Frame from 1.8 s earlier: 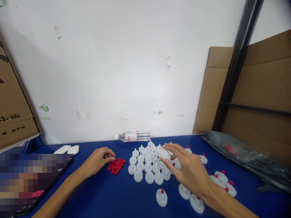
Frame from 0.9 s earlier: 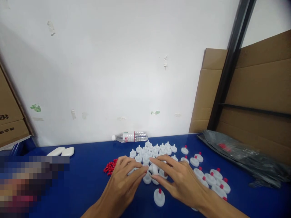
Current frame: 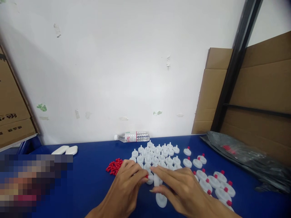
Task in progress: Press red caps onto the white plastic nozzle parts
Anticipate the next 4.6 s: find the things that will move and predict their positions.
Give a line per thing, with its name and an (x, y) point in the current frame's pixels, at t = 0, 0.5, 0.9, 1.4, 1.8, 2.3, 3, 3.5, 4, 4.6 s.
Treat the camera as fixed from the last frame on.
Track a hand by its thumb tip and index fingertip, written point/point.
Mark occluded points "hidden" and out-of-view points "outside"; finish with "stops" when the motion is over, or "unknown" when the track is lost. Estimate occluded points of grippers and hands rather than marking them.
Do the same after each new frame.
white plastic nozzle part: (157, 180) (168, 153) (186, 146) (183, 154) stops
white plastic nozzle part: (176, 150) (176, 150) (176, 150) (176, 150) (176, 150) (176, 150) (163, 166) (168, 158) (165, 164) (161, 175)
small red cap: (148, 177) (162, 154) (182, 142) (184, 150) hidden hidden (183, 150) stops
left hand: (144, 175)/(150, 180) (123, 154)/(124, 156) (127, 160)/(128, 158) (126, 161)/(128, 163) (125, 161)/(128, 160) (125, 160)/(127, 163) (146, 171)/(147, 172) (147, 174)/(148, 175) (145, 173)/(148, 168) (146, 177)/(152, 174)
right hand: (156, 188)/(150, 168) (168, 155)/(164, 152) (181, 142)/(185, 144) (184, 150)/(184, 152) (181, 149)/(182, 152) (175, 147)/(178, 157) (165, 172)/(158, 171) (172, 167)/(168, 166) (164, 172)/(160, 162) (159, 184)/(153, 169)

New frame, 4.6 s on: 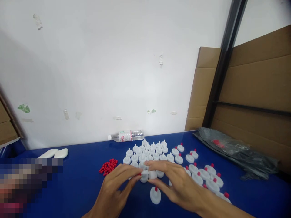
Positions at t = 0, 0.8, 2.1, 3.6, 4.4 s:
white plastic nozzle part: (152, 174) (151, 177) (182, 130) hidden hidden
small red cap: (140, 174) (140, 177) (179, 125) hidden hidden
left hand: (139, 176)/(145, 173) (140, 180)/(145, 175) (114, 154)/(116, 159) (114, 157)/(118, 157) (116, 160)/(119, 164)
right hand: (152, 183)/(146, 168) (151, 188)/(145, 178) (181, 135)/(176, 130) (180, 135)/(176, 138) (169, 145)/(163, 145)

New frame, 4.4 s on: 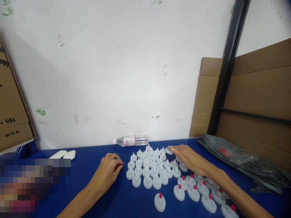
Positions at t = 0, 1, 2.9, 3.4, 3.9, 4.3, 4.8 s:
white plastic nozzle part: (169, 151) (157, 182) (178, 146) (178, 151) stops
white plastic nozzle part: (168, 150) (168, 150) (168, 150) (168, 150) (168, 150) (168, 150) (171, 144)
small red cap: hidden (149, 178) (177, 142) hidden hidden hidden hidden
left hand: (121, 164)/(124, 168) (141, 182)/(150, 179) unknown
right hand: (174, 151)/(168, 151) (156, 193)/(150, 179) (178, 144)/(174, 147) (178, 144)/(174, 147) (170, 143)/(172, 149) (167, 152)/(165, 150) (167, 147)/(168, 144)

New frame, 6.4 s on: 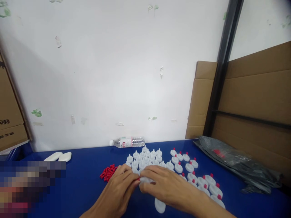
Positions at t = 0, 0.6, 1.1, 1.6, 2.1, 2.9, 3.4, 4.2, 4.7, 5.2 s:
white plastic nozzle part: (145, 180) (167, 150) (167, 151) stops
white plastic nozzle part: (159, 153) (159, 153) (159, 153) (159, 147) (145, 180) (143, 184) (162, 150) (166, 158) stops
white plastic nozzle part: (170, 165) (170, 165) (170, 165) (170, 165) (170, 165) (170, 165) (170, 165) (170, 165) (170, 165) (168, 156)
small red cap: (138, 179) (166, 144) (166, 146) (167, 147) stops
small red cap: hidden hidden hidden (125, 159) (138, 175) (137, 181) (159, 146) hidden hidden hidden
left hand: (136, 180)/(141, 185) (120, 163)/(121, 162) (117, 165)/(118, 169) (123, 162)/(127, 159) (137, 174)/(136, 175) (137, 182)/(135, 193) (127, 169)/(131, 165) (116, 163)/(118, 167) (116, 166)/(116, 172) (119, 162)/(120, 165)
right hand: (147, 185)/(144, 189) (163, 151)/(163, 146) (162, 151)/(159, 149) (159, 153)/(156, 148) (144, 186)/(140, 184) (150, 192)/(144, 196) (161, 151)/(162, 158) (167, 157)/(168, 157) (172, 167)/(171, 166) (169, 159)/(170, 155)

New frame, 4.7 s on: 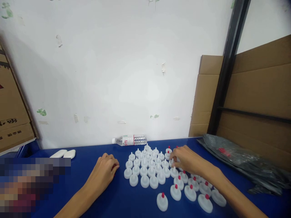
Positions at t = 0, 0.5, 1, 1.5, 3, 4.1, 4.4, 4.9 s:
white plastic nozzle part: (173, 163) (171, 154) (158, 157) (150, 177) (170, 146) hidden hidden hidden
white plastic nozzle part: (165, 164) (165, 164) (165, 164) (165, 164) (165, 164) (165, 163) (161, 153) (150, 179)
small red cap: hidden (121, 159) (136, 168) (141, 178) (165, 145) hidden hidden hidden
small red cap: hidden hidden hidden hidden hidden (121, 168) (125, 169) (143, 180)
left hand: (118, 164)/(119, 170) (121, 159)/(122, 163) (133, 170)/(136, 169) (139, 181)/(145, 178) (116, 167)/(116, 172) (122, 167)/(122, 172) (126, 169)/(125, 172) (140, 185)/(146, 181)
right hand: (175, 165)/(173, 165) (171, 157)/(173, 153) (159, 163)/(153, 154) (149, 184)/(150, 175) (168, 146)/(167, 145) (167, 161)/(166, 161) (164, 153)/(161, 152) (149, 180)/(144, 180)

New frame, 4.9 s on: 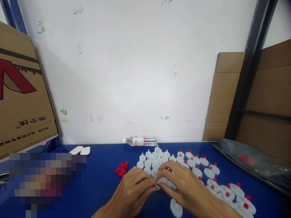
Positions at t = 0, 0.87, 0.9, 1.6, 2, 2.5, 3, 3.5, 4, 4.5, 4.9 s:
white plastic nozzle part: (163, 181) (161, 181) (161, 181) (165, 185) (167, 168) (180, 161) (182, 165) hidden hidden hidden hidden
white plastic nozzle part: (180, 177) (180, 177) (180, 177) (180, 177) (180, 177) (180, 177) (180, 177) (180, 177) (179, 175) (175, 155) (160, 175)
small red cap: (156, 182) (152, 180) (152, 180) (153, 185) (166, 170) (177, 158) hidden hidden hidden hidden hidden
small red cap: hidden hidden hidden hidden hidden hidden hidden hidden (132, 160) (141, 161) (150, 170)
left hand: (153, 186)/(159, 183) (148, 180)/(156, 177) (148, 180)/(156, 178) (155, 187)/(155, 192) (148, 177)/(152, 181) (126, 160)/(126, 164) (128, 165)/(127, 170) (128, 163)/(128, 167) (131, 162)/(133, 164) (139, 165)/(143, 163) (145, 174)/(153, 170)
right hand: (162, 183)/(158, 181) (159, 190)/(152, 175) (159, 189)/(153, 175) (160, 197)/(155, 184) (169, 171)/(161, 171) (178, 159)/(178, 159) (178, 163)/(177, 163) (181, 176)/(178, 173) (182, 182)/(177, 174) (175, 159)/(175, 154) (161, 183)/(157, 169)

